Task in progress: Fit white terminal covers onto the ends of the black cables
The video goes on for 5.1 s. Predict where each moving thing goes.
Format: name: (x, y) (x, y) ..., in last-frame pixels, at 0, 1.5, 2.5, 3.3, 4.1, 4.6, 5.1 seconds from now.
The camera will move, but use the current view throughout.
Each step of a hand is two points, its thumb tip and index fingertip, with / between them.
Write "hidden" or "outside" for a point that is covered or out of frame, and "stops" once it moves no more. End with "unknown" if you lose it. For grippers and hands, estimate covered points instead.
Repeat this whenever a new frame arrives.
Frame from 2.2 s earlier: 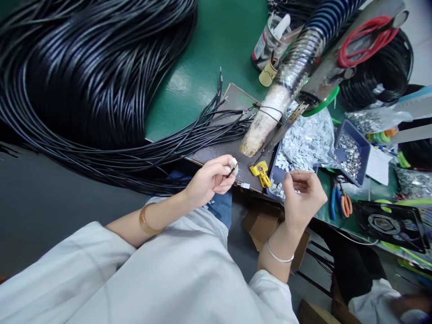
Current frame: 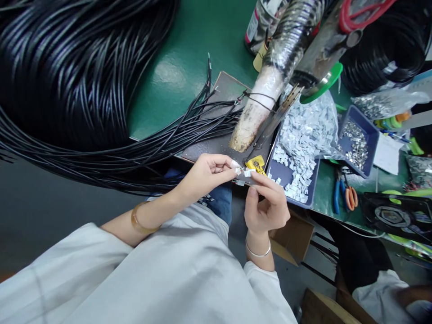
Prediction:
black cable: (221, 167) (222, 169) (227, 160) (227, 164) (227, 163) (226, 166) (219, 201)
white terminal cover: (248, 173) (249, 171) (253, 162) (251, 167) (251, 164) (250, 166) (241, 208)
left hand: (247, 175)/(240, 175) (242, 175)/(240, 179) (247, 164)/(247, 166) (243, 170)/(243, 171) (244, 168)/(244, 169) (244, 169)/(243, 171) (230, 204)/(237, 205)
right hand: (249, 187)/(252, 187) (255, 184)/(258, 184) (248, 171)/(249, 172) (297, 189)/(310, 186) (251, 174)/(255, 176) (248, 172)/(250, 175) (317, 194)/(335, 188)

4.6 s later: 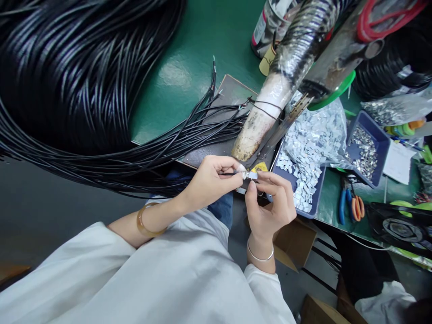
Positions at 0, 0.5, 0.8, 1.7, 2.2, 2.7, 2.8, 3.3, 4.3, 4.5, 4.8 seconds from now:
black cable: (228, 174) (220, 209) hidden hidden hidden hidden hidden hidden hidden hidden hidden
white terminal cover: (252, 176) (242, 218) hidden hidden hidden hidden hidden hidden hidden hidden hidden
black cable: hidden hidden (177, 134) (228, 197) (228, 184) (229, 189) (229, 189) (224, 186) (226, 172) stops
white terminal cover: hidden hidden hidden (296, 189) (254, 181) (249, 183) (248, 182) (248, 179) (249, 175) (254, 171) (254, 171)
left hand: (246, 179)/(245, 180) (231, 213)/(238, 214) (196, 138)/(199, 132) (243, 213)/(246, 209) (249, 194)/(245, 193) (253, 200)/(243, 202) (252, 202)/(244, 203) (247, 197)/(242, 192) (249, 180)/(248, 179) (251, 177)/(248, 176) (247, 175)/(249, 175)
right hand: (250, 181)/(252, 185) (323, 209)/(343, 204) (291, 173)/(293, 177) (307, 181)/(312, 192) (256, 189)/(254, 188) (251, 193)/(249, 192) (250, 194)/(248, 192) (249, 191)/(248, 186) (249, 186)/(250, 189) stops

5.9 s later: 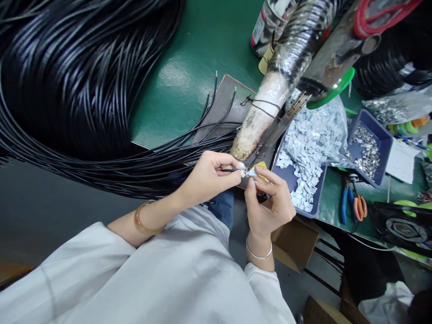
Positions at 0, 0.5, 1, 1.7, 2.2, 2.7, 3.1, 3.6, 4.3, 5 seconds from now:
black cable: (227, 169) (228, 173) (228, 208) hidden hidden hidden hidden hidden hidden hidden
white terminal cover: (252, 172) (250, 175) (243, 218) hidden hidden hidden hidden hidden hidden hidden
black cable: hidden hidden hidden (148, 140) (237, 188) (224, 184) (226, 188) (223, 186) (221, 185) (225, 185)
white terminal cover: hidden hidden hidden hidden hidden (257, 180) (250, 178) (265, 179) (252, 185) (255, 191)
black cable: hidden hidden hidden (142, 130) (238, 182) (230, 178) (232, 184) (228, 180) stops
left hand: (244, 177)/(247, 178) (244, 178)/(247, 181) (233, 208)/(239, 210) (151, 112)/(140, 114) (246, 204)/(236, 199) (247, 191)/(238, 195) (250, 194)/(238, 198) (243, 187)/(236, 195) (244, 190)/(233, 191) (244, 194)/(239, 197)

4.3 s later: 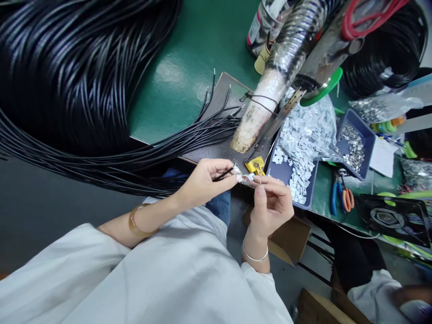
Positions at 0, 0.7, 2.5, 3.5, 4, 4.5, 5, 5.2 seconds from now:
black cable: (221, 178) (226, 178) (228, 163) (227, 167) (229, 173) (227, 167) stops
white terminal cover: (251, 177) (255, 182) (250, 164) (249, 168) (245, 176) (250, 169) stops
black cable: (227, 171) (227, 174) (227, 159) (227, 161) (228, 165) (227, 161) stops
left hand: (244, 182)/(233, 184) (244, 186)/(239, 188) (244, 167)/(236, 173) (245, 169)/(242, 174) (242, 177)/(239, 180) (243, 169)/(238, 176) (244, 167)/(245, 171) (243, 169)/(244, 173)
right hand: (258, 186)/(260, 187) (253, 192)/(256, 193) (249, 181)/(250, 182) (248, 182)/(251, 183) (247, 184)/(247, 184) (248, 178)/(249, 177) (246, 177)/(249, 179) (246, 180)/(249, 182)

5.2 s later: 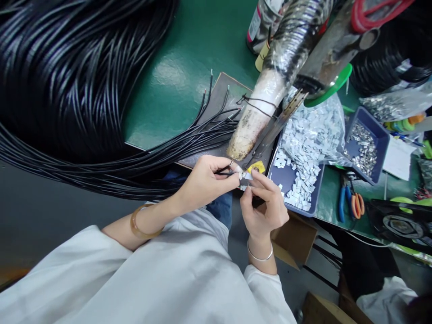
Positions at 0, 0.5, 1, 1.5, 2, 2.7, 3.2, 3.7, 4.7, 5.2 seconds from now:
black cable: (225, 174) (222, 205) hidden hidden hidden hidden hidden hidden hidden hidden
white terminal cover: (247, 176) (246, 209) hidden hidden hidden hidden hidden hidden hidden hidden
black cable: (225, 168) (214, 167) (200, 165) (217, 184) (223, 186) (222, 185) (218, 177) (222, 172) (223, 171) (223, 175)
white terminal cover: hidden hidden hidden hidden (248, 181) (257, 176) (247, 176) (248, 171) (249, 171) (247, 175)
left hand: (241, 176)/(241, 181) (232, 207)/(219, 219) (214, 169)/(221, 167) (238, 195)/(232, 189) (247, 192)/(233, 205) (243, 189)/(239, 193) (238, 179)/(238, 184) (241, 174)/(238, 178) (241, 173)/(244, 177) (240, 178)/(244, 182)

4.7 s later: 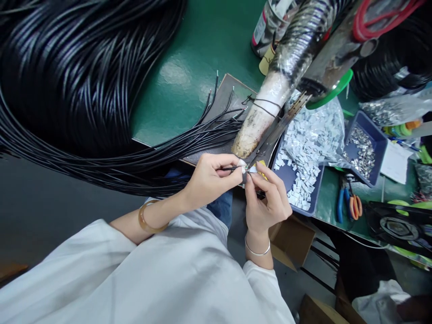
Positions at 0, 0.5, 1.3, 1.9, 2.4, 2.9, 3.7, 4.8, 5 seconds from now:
white terminal cover: (252, 169) (250, 173) (246, 177) (246, 177) (246, 177) (251, 173) (252, 170) (249, 173) (252, 168)
left hand: (244, 170)/(247, 175) (243, 175)/(247, 179) (241, 178)/(240, 181) (241, 178)/(243, 181) (242, 180)/(241, 181) (244, 176)/(244, 179) (244, 174)/(243, 177) (244, 176)/(240, 180) (245, 173)/(238, 179)
right hand: (248, 178)/(249, 177) (248, 181)/(250, 182) (247, 184)/(246, 184) (248, 184)/(247, 185) (250, 186)/(249, 185) (252, 185)/(254, 185) (248, 184)/(251, 186) (248, 183)/(250, 184) (251, 179)/(251, 177)

